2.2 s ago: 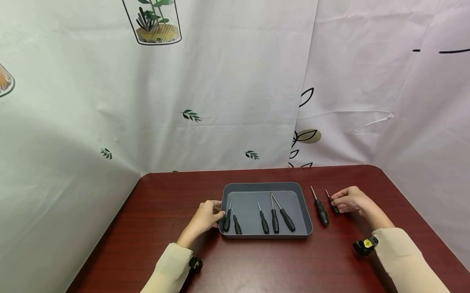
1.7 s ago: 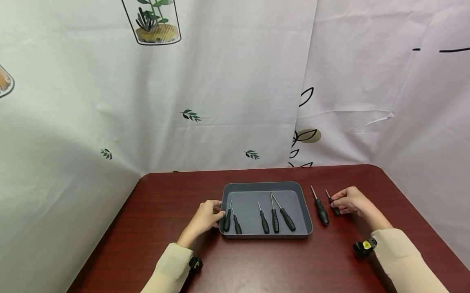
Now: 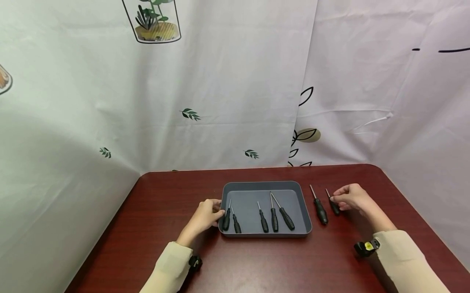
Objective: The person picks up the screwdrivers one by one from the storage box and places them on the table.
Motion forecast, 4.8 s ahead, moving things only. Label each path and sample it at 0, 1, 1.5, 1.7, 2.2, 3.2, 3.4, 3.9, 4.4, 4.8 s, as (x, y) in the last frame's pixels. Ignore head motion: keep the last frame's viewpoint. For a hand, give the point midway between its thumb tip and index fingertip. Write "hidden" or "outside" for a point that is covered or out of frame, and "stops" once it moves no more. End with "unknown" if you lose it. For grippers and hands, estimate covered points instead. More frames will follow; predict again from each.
right hand: (333, 200) (310, 195) (293, 195) (287, 196) (271, 203) (250, 213) (247, 214) (238, 219) (232, 224) (230, 226)

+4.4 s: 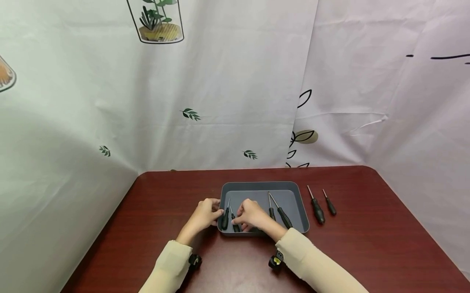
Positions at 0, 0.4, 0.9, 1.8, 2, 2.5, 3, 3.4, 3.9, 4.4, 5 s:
small black screwdriver: (234, 220) (235, 220) (235, 219) (239, 219) (241, 218) (243, 211) (245, 210) (245, 210) (248, 209) (251, 208) (257, 208)
right hand: (231, 223) (229, 225) (231, 226) (234, 223) (236, 220) (238, 213) (242, 210) (243, 210) (246, 209) (249, 209) (255, 209)

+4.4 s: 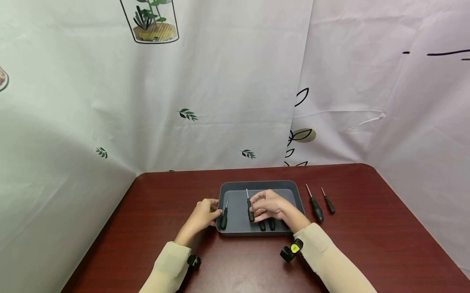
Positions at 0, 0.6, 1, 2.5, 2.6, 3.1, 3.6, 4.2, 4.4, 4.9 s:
small black screwdriver: (250, 208) (255, 208) (259, 208) (269, 205) (270, 204) (274, 203) (280, 203) (286, 199) (289, 199) (292, 200)
right hand: (248, 209) (253, 208) (256, 209) (266, 205) (267, 205) (273, 203) (278, 202) (284, 200) (287, 199) (289, 199)

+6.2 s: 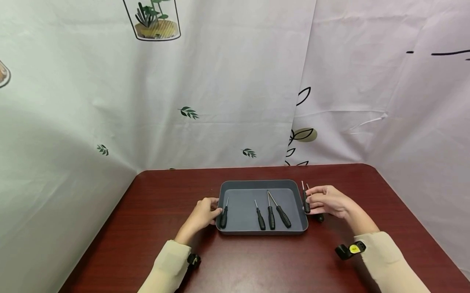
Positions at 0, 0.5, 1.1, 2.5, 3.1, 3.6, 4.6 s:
small black screwdriver: (305, 200) (316, 200) (323, 198) (343, 197) stops
right hand: (304, 199) (315, 199) (323, 198) (345, 196) (346, 197) (344, 199) (347, 201)

